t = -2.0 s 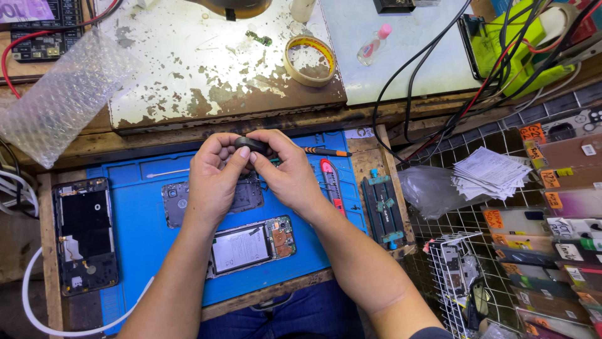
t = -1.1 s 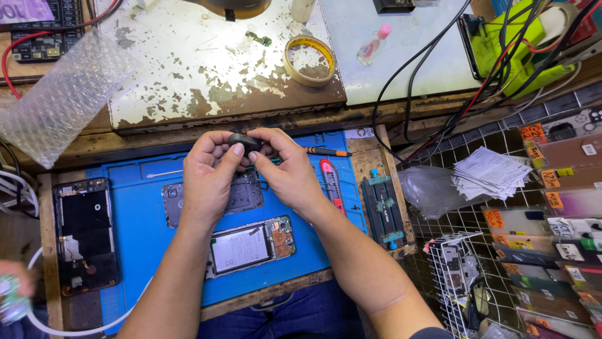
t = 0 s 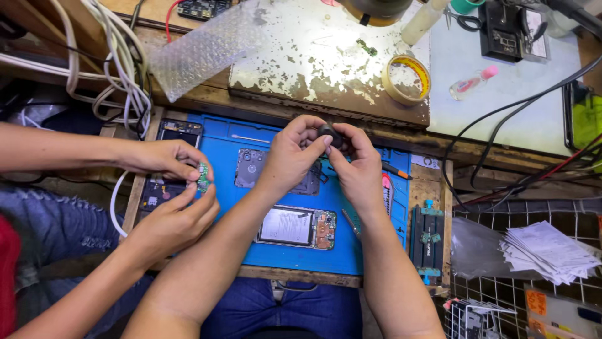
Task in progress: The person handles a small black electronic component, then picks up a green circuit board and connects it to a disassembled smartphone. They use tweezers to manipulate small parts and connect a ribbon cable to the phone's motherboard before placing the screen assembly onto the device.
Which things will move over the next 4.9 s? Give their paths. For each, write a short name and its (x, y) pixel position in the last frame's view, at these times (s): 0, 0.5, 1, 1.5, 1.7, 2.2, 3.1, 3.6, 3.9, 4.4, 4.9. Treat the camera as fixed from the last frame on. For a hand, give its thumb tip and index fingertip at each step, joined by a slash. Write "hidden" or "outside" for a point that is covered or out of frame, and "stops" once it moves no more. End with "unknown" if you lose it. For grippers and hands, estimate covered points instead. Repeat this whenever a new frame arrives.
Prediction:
small black oval device: (330, 136) (335, 138) (333, 160) (325, 181) (324, 186) (328, 187) stops
small green circuit board: (202, 179) (202, 179) (202, 179) (202, 179) (202, 179) (202, 179) (212, 185) (215, 187) (232, 185) (297, 164) (309, 157)
small green circuit board: hidden hidden (191, 168) (191, 168) (191, 168) (191, 168) (191, 168) (191, 168) (191, 168) (191, 168) (200, 144)
left hand: (328, 139)/(326, 128) (327, 183)/(324, 162) (244, 247)/(242, 241) (249, 243)/(246, 239) (248, 240)/(246, 237) (235, 224)/(226, 214) (216, 202)/(203, 207) (214, 204)/(203, 201) (230, 204)/(219, 196) (288, 180)/(279, 171) (211, 152)/(201, 149)
right hand: (328, 148)/(334, 127) (332, 150)/(337, 131) (337, 173)/(335, 155) (334, 194)/(329, 179) (334, 200)/(330, 185) (334, 203)/(330, 189) (327, 194)/(328, 176) (325, 185)/(328, 168) (314, 175)/(314, 157) (302, 168)/(297, 154) (311, 163)/(308, 152)

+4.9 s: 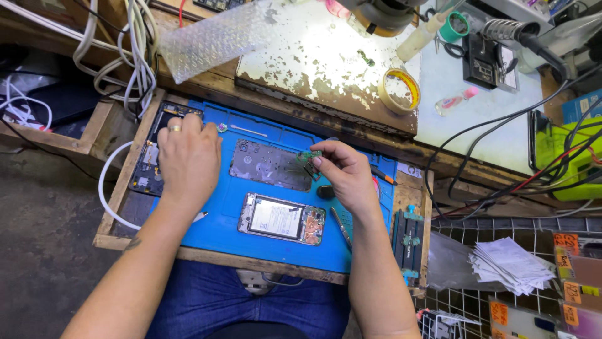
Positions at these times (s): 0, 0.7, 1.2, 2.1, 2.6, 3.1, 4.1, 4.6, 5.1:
small green circuit board: (309, 156) (314, 151) (324, 148) (328, 148) (327, 146) (330, 147) (327, 143) (322, 146) (321, 148)
small green circuit board: (220, 128) (243, 133) (273, 129) (288, 142) (291, 118) (300, 80) stops
left hand: (219, 140)/(210, 136) (233, 136)/(224, 141) (261, 137)/(252, 134) (275, 147)/(271, 137) (281, 124)/(275, 117) (291, 87)/(283, 86) (309, 156)/(309, 140) stops
right hand: (316, 160)/(313, 150) (321, 156)/(319, 145) (330, 153)/(328, 142) (333, 151)/(331, 139) (335, 151)/(333, 138) (337, 151)/(336, 138) (334, 148)/(332, 137) (331, 152)/(328, 140) (330, 153)/(329, 137)

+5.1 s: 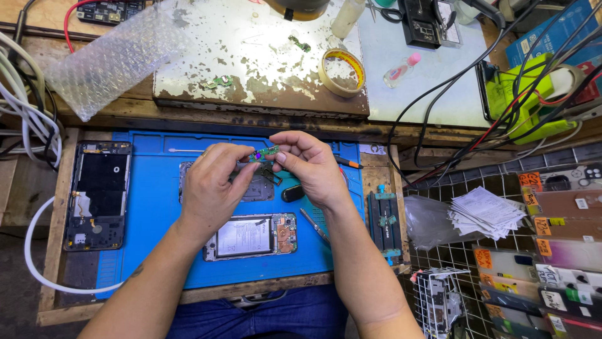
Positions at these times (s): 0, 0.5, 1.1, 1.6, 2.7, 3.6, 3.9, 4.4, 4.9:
small green circuit board: (264, 154) (265, 155) (265, 165) (268, 170) (262, 158) (264, 159) (265, 158) stops
right hand: (277, 155)/(272, 139) (279, 154)/(273, 141) (274, 160)/(268, 147) (274, 155)/(270, 148) (269, 165)/(267, 149) (269, 164)/(268, 149) (272, 162)/(270, 147) (276, 159)/(275, 145) (276, 159)/(275, 144)

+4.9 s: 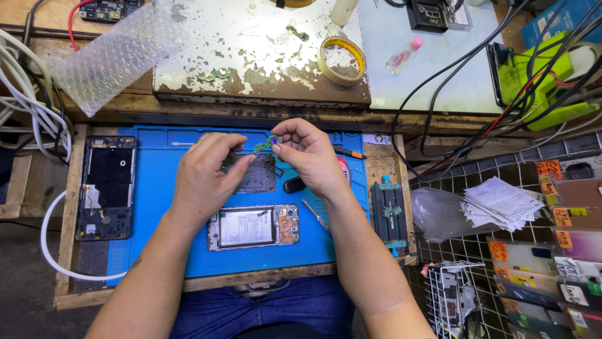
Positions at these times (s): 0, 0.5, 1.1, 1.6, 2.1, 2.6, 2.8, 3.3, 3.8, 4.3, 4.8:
small green circuit board: (266, 144) (263, 148) (278, 144) (278, 144) (281, 137) (279, 135) (270, 139) (260, 145) stops
opened smartphone with white battery: (253, 226) (253, 226) (253, 226) (256, 228) (242, 229) (199, 98) (209, 92) (217, 94) (219, 96) stops
left hand: (252, 158)/(243, 140) (257, 159)/(251, 149) (258, 177)/(248, 163) (251, 251)/(251, 212) (231, 230)/(227, 221) (202, 129)/(186, 102) (213, 120)/(196, 89) (223, 128)/(204, 89) (226, 130)/(208, 93) stops
right hand: (275, 148)/(274, 132) (272, 152)/(271, 137) (284, 146)/(285, 131) (284, 146)/(284, 130) (289, 140)/(291, 124) (287, 139)/(289, 122) (279, 142)/(281, 125) (268, 145)/(277, 131) (270, 144)/(275, 129) stops

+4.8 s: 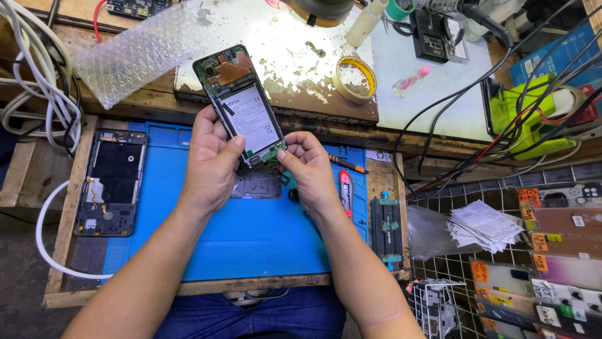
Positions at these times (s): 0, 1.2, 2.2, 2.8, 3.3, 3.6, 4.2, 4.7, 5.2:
small green circuit board: (272, 153) (314, 135) (280, 156) (284, 160) (280, 159) (279, 159) (284, 161) stops
opened smartphone with white battery: (239, 106) (275, 153) (288, 189) (287, 190) (286, 191) (285, 191) (286, 193) stops
left hand: (244, 137)/(229, 102) (248, 152)/(256, 120) (275, 166)/(282, 153) (271, 162)/(280, 156) (273, 167)/(281, 156) (272, 166)/(280, 155) (272, 168)/(281, 157) (273, 169)/(279, 160) (274, 173)/(278, 162)
right hand: (279, 151)/(283, 141) (317, 136)/(322, 122) (293, 158)/(293, 151) (295, 160)/(294, 145) (292, 161)/(290, 156) (292, 161)/(290, 155) (280, 167)/(285, 154) (279, 171)/(284, 156) (279, 173)/(283, 160)

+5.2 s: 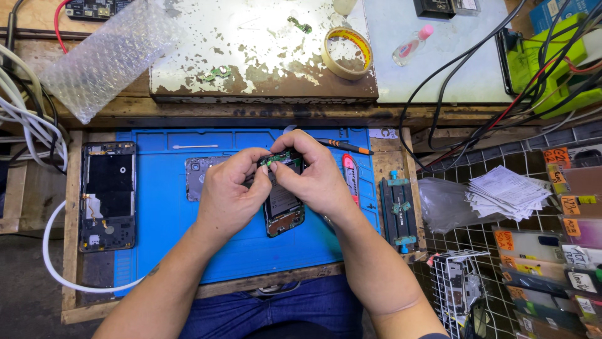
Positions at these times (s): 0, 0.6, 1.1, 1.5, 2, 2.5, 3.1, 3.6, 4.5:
small green circuit board: (277, 158) (276, 159) (273, 157) (260, 143) (258, 144) (256, 144) (255, 144) (261, 138) (263, 139)
opened smartphone with white battery: (281, 193) (281, 193) (281, 192) (269, 181) (266, 183) (266, 183) (265, 182) (272, 178) (271, 176)
left hand: (268, 168)/(271, 156) (268, 168)/(271, 160) (266, 166)/(270, 158) (249, 150)/(255, 140) (250, 152)/(255, 144) (250, 152)/(255, 143) (251, 152)/(257, 142) (256, 156)/(259, 132) (256, 155)/(261, 134)
right hand: (274, 168)/(276, 153) (272, 168)/(275, 154) (269, 164)/(272, 149) (271, 165)/(258, 151) (270, 164)/(252, 151) (269, 166)/(251, 151) (270, 167)/(251, 151) (271, 164)/(257, 146) (276, 163)/(259, 145)

